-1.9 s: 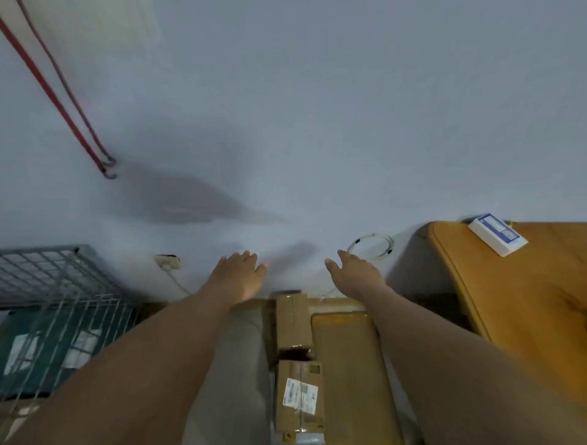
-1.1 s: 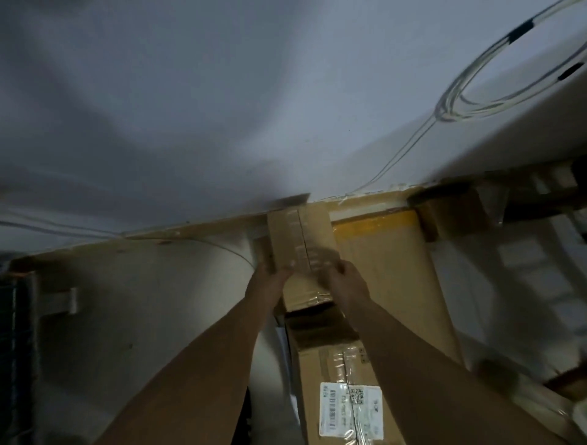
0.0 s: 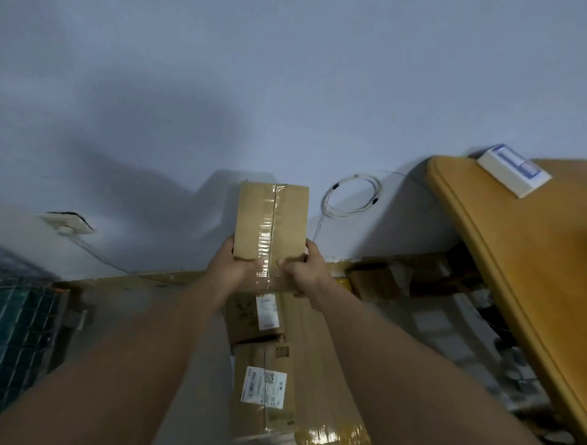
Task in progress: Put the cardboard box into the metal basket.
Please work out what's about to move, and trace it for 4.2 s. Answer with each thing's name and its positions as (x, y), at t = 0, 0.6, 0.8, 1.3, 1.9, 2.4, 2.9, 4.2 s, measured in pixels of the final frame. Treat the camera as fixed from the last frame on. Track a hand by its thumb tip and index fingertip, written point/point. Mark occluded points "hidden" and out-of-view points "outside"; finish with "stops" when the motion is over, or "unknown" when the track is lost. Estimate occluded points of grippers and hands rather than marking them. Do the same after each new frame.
plain taped cardboard box: (271, 236) hidden hidden hidden hidden hidden outside outside

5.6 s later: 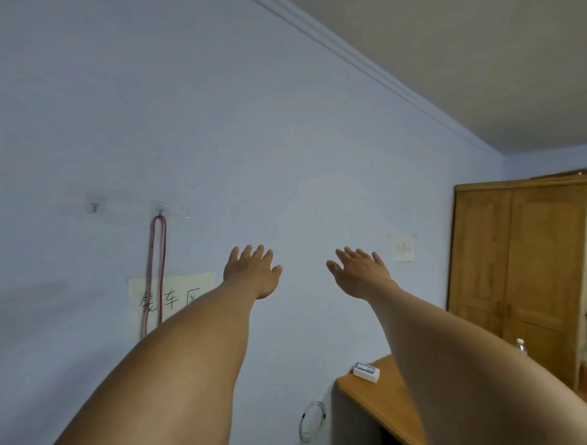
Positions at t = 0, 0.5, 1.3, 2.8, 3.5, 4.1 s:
small cardboard box with white label and QR code: hidden hidden outside (303, 396) (340, 251) (194, 266)
left hand: (278, 263)/(269, 246) (308, 282)/(298, 270) (270, 405)/(257, 405) (285, 416)/(274, 410) (273, 258)/(263, 248) (97, 275)/(70, 253)
right hand: (332, 259)/(340, 247) (349, 288)/(351, 278) (300, 383)/(303, 380) (300, 409)/(297, 393) (290, 256)/(289, 239) (145, 271)/(147, 243)

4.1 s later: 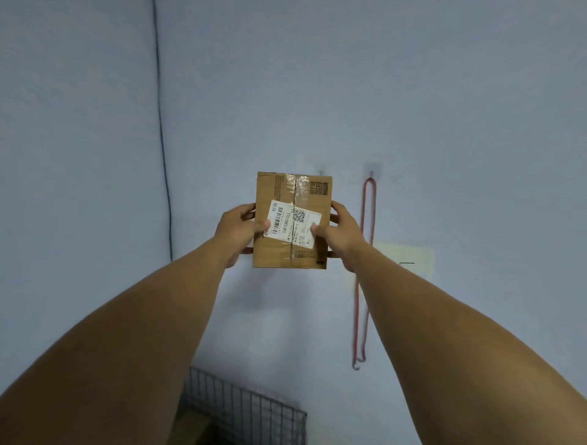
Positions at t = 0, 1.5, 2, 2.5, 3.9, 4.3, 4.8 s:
small cardboard box with white label and QR code: (293, 220) (216, 434) outside outside hidden hidden hidden
left hand: (270, 223)/(261, 205) (206, 435)/(209, 431) outside outside (258, 223)/(259, 211) (326, 231)/(324, 216) (519, 262)/(493, 237)
right hand: (315, 228)/(324, 202) outside/(233, 444) outside outside (279, 222)/(296, 212) (366, 236)/(387, 221) outside

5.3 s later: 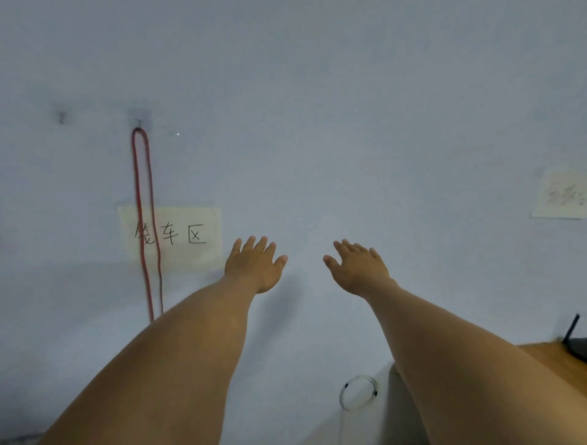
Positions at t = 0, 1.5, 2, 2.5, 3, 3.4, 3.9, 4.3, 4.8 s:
small cardboard box with rectangular stamp: hidden outside (322, 436) (370, 255) (309, 171) outside outside outside outside
left hand: (282, 253)/(272, 239) outside (319, 439)/(311, 437) (342, 250)/(324, 245) (272, 172)/(250, 166) outside outside outside outside
right hand: (328, 254)/(338, 239) outside outside/(334, 438) (356, 258)/(361, 245) (300, 183)/(312, 168) (18, 184)/(64, 158) outside outside outside/(7, 429)

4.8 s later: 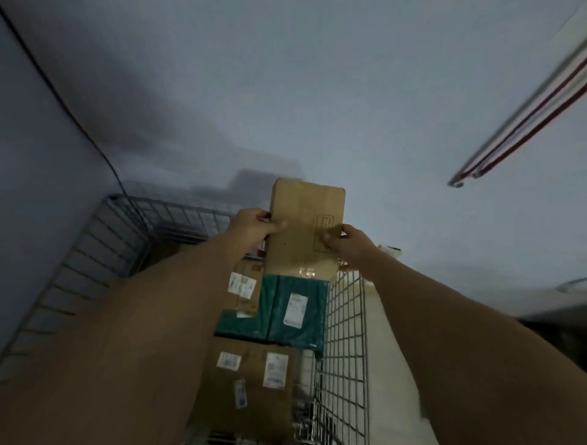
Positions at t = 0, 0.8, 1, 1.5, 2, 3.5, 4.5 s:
small cardboard box with rectangular stamp: (305, 229) (285, 286) (284, 286) (280, 289) (282, 268) hidden hidden
left hand: (288, 223)/(278, 222) (272, 301)/(268, 281) (271, 305)/(269, 284) (269, 308)/(268, 288) (286, 149)/(276, 131) unknown
right hand: (322, 235)/(329, 232) (287, 301)/(300, 289) (292, 308)/(300, 291) (291, 313)/(297, 305) (319, 161)/(330, 155) unknown

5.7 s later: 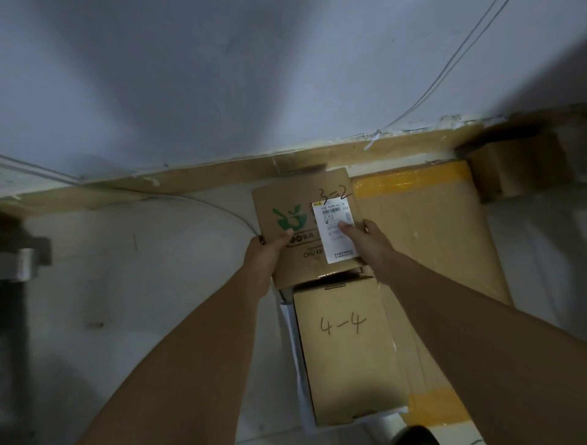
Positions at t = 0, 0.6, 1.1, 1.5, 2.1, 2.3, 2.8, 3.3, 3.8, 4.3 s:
cardboard box with green logo marked 3-2: (308, 227) (311, 218) hidden hidden hidden hidden hidden hidden hidden outside
left hand: (295, 233)/(286, 236) (303, 229)/(279, 218) unknown
right hand: (339, 225)/(348, 224) (339, 219)/(347, 211) unknown

